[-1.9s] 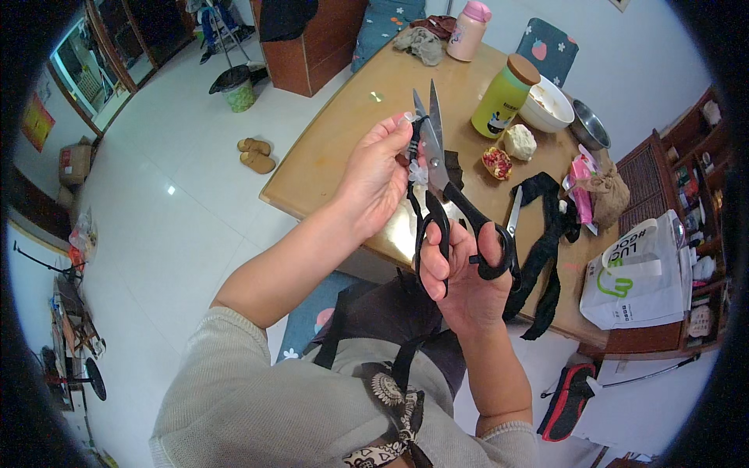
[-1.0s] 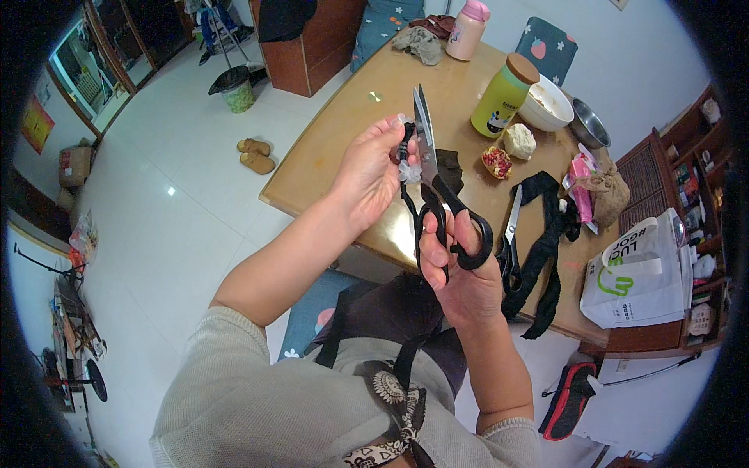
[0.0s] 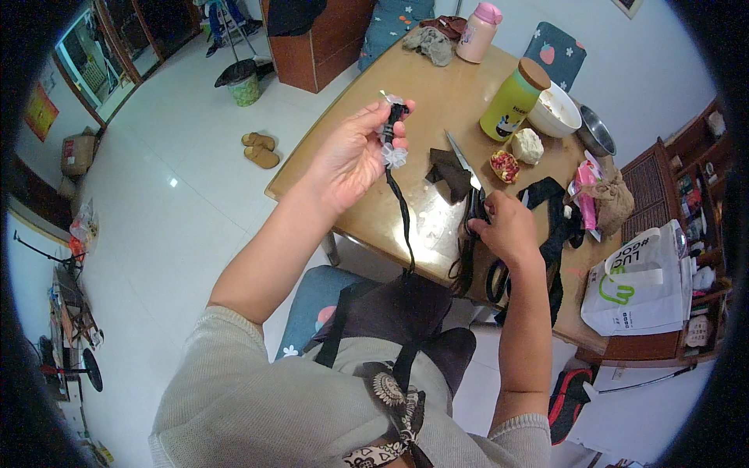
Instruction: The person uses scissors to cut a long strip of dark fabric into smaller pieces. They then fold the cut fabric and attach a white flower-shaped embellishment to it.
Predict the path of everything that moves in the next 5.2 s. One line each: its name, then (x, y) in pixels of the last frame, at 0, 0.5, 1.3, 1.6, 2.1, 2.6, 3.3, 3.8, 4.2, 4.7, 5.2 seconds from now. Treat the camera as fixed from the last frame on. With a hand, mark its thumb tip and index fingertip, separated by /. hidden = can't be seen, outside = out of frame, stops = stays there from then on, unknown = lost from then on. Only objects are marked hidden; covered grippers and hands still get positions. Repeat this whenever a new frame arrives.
black fabric strip with white flower clips: (391, 160) (430, 171) (448, 183) (454, 181) (451, 182) (452, 179) (446, 170) (435, 166) (439, 175) (438, 173) (443, 140)
left hand: (381, 102)/(402, 101) (408, 114)/(422, 112) (421, 122)/(430, 112) (420, 117)/(433, 110) (410, 112)/(429, 103) (408, 112)/(435, 101) (411, 112)/(421, 96) (410, 112)/(419, 91) (419, 126)/(428, 101) (419, 126)/(421, 87) (424, 135)/(443, 109)
right hand: (478, 218)/(494, 208) (434, 185)/(421, 199) (464, 197)/(456, 217) (469, 190)/(457, 213) (463, 194)/(450, 211) (455, 203)/(453, 213) (452, 192)/(451, 203) (432, 186)/(429, 180) (455, 139)/(429, 141) (441, 134)/(435, 126) (445, 134)/(443, 125)

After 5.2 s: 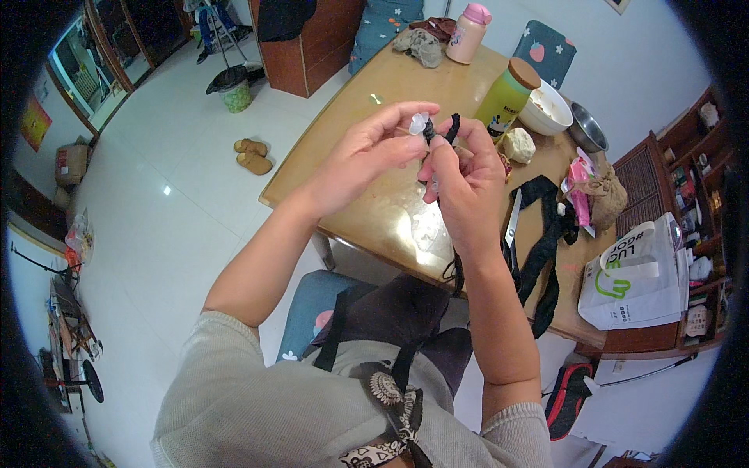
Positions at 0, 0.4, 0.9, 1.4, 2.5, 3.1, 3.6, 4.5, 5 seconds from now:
black fabric strip with white flower clips: (435, 143) (434, 139) (431, 143) (434, 147) (443, 144) (450, 189) (457, 197) (460, 199) (464, 194)
left hand: (416, 139)/(435, 112) (420, 138)/(429, 122) (416, 128)/(435, 125) (421, 127)/(446, 127) (424, 141)/(418, 131) (430, 155)/(422, 142) (429, 161)/(422, 160) (431, 165)/(425, 161) (435, 169)/(432, 158)
right hand: (437, 137)/(435, 128) (436, 143)/(431, 134) (435, 149)/(427, 145) (442, 150)/(435, 147) (446, 151)/(448, 138) (460, 142)/(439, 142) (459, 147)/(438, 158) (455, 149)/(441, 159) (473, 144)/(444, 163)

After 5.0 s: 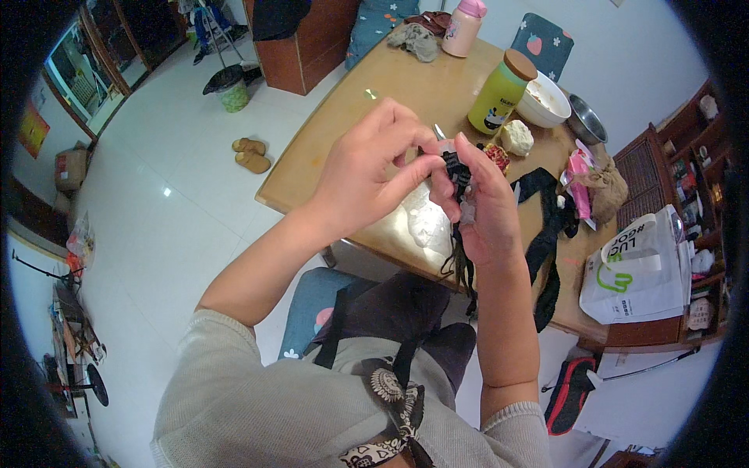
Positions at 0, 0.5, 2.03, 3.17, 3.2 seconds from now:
black fabric strip with white flower clips: (460, 187) (458, 188) (440, 189) (446, 212) (446, 212)
left hand: (430, 162)/(426, 151) (432, 171)/(437, 148) (414, 138)/(414, 139) (421, 186)/(452, 160) (420, 186)/(452, 161)
right hand: (467, 136)/(438, 156) (472, 131)/(435, 161) (450, 141)/(418, 176) (445, 171)/(432, 204) (445, 173)/(432, 205)

